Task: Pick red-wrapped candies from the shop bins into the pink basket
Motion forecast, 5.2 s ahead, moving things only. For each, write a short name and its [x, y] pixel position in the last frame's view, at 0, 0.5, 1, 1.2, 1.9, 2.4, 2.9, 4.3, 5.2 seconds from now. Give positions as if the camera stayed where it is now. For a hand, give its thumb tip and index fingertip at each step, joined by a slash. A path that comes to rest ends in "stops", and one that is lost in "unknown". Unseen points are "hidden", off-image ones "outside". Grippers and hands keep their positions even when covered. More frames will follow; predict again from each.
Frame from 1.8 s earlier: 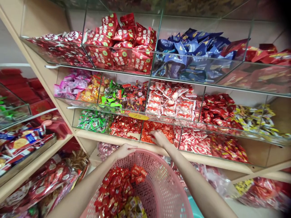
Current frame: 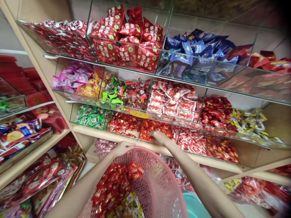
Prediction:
red-wrapped candy: hidden [151, 133] [140, 170] [140, 170] hidden hidden hidden hidden hidden
red-wrapped candy: hidden hidden hidden hidden hidden hidden [166, 137] [135, 164] hidden

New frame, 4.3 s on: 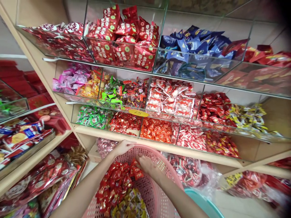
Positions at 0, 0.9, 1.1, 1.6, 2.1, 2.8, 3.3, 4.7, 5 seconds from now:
pink plastic basket: [135, 187] [137, 186] [137, 186] [137, 187] [137, 185] [140, 179] [138, 181] [136, 184] [138, 180]
red-wrapped candy: hidden hidden [160, 133] [136, 163] hidden hidden hidden hidden hidden
red-wrapped candy: hidden hidden hidden hidden hidden [155, 131] [159, 132] [142, 168] hidden
right hand: [138, 164]/[136, 160] [159, 136]/[158, 134] [160, 135]/[159, 136] [140, 166]/[139, 167] [146, 155]/[143, 155] [154, 131]/[158, 131] [158, 133]/[159, 136] [144, 173]/[146, 175] [157, 135]/[155, 134]

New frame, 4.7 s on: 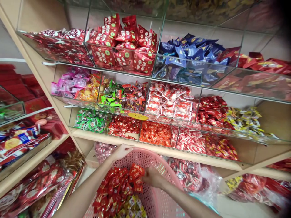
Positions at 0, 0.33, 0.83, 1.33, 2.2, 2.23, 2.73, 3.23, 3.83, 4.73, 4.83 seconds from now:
pink plastic basket: [135, 190] [138, 186] [138, 182] [136, 189] [136, 192] [136, 191] [137, 189] [137, 188] [138, 186] [137, 189] [137, 188]
red-wrapped candy: hidden hidden [154, 137] [142, 157] [138, 174] [139, 172] hidden hidden hidden hidden hidden
right hand: [143, 178]/[146, 180] [156, 139]/[154, 138] [157, 140]/[154, 136] [144, 160]/[143, 156] [138, 176]/[140, 174] [139, 172]/[142, 172] [151, 133]/[155, 134] [151, 134]/[154, 134] [151, 136]/[153, 136] [157, 135]/[158, 139] [159, 135]/[159, 139]

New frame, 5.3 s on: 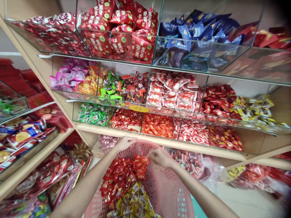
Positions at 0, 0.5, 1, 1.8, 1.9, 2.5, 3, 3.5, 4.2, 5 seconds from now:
pink plastic basket: [140, 183] [139, 177] [140, 160] [139, 158] [139, 158] [140, 164] [139, 164] [141, 173] [140, 170] [140, 169]
red-wrapped candy: hidden hidden [155, 127] [144, 148] [142, 152] [143, 161] [144, 160] [145, 161] [136, 157] hidden
right hand: [149, 155]/[152, 160] [147, 152]/[149, 157] [155, 129]/[155, 128] [146, 151]/[145, 150] [144, 154]/[143, 154] [145, 159]/[147, 163] [148, 157]/[148, 161] [148, 157]/[149, 161] [137, 155]/[139, 156] [155, 133]/[155, 130]

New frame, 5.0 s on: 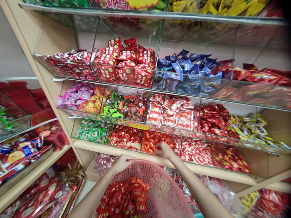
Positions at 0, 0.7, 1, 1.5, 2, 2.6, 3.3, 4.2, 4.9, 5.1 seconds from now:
pink plastic basket: [140, 197] [141, 201] [141, 211] [140, 204] [140, 200] [141, 207] [139, 216] [141, 202] [140, 196] [140, 197]
red-wrapped candy: [157, 147] [155, 147] [144, 182] hidden hidden hidden hidden hidden hidden hidden
red-wrapped candy: hidden hidden hidden hidden hidden [164, 143] [146, 183] [144, 183] hidden hidden
right hand: [156, 152]/[156, 148] [154, 150]/[153, 146] [146, 185]/[144, 181] [144, 168]/[143, 166] [165, 145]/[163, 142] [163, 145]/[162, 142] [151, 191]/[146, 182] [148, 191]/[146, 180] [149, 144]/[150, 145] [152, 142]/[154, 143]

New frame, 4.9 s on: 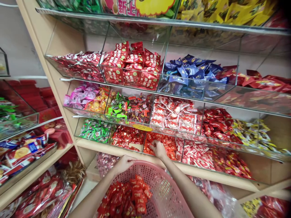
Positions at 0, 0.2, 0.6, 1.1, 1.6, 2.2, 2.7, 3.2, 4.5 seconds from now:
pink plastic basket: [141, 197] [141, 198] [140, 211] [141, 212] [140, 209] [140, 206] [141, 205] [142, 210] [139, 215]
red-wrapped candy: [152, 144] [157, 144] [149, 173] [150, 190] [148, 190] [148, 188] hidden hidden hidden
red-wrapped candy: hidden hidden hidden hidden hidden hidden hidden [170, 147] [149, 189]
right hand: [152, 146]/[152, 146] [154, 143]/[156, 145] [152, 172]/[156, 176] [152, 186]/[155, 191] [149, 187]/[152, 190] [154, 183]/[156, 187] [170, 146]/[170, 146] [170, 148]/[168, 151] [152, 191]/[154, 191]

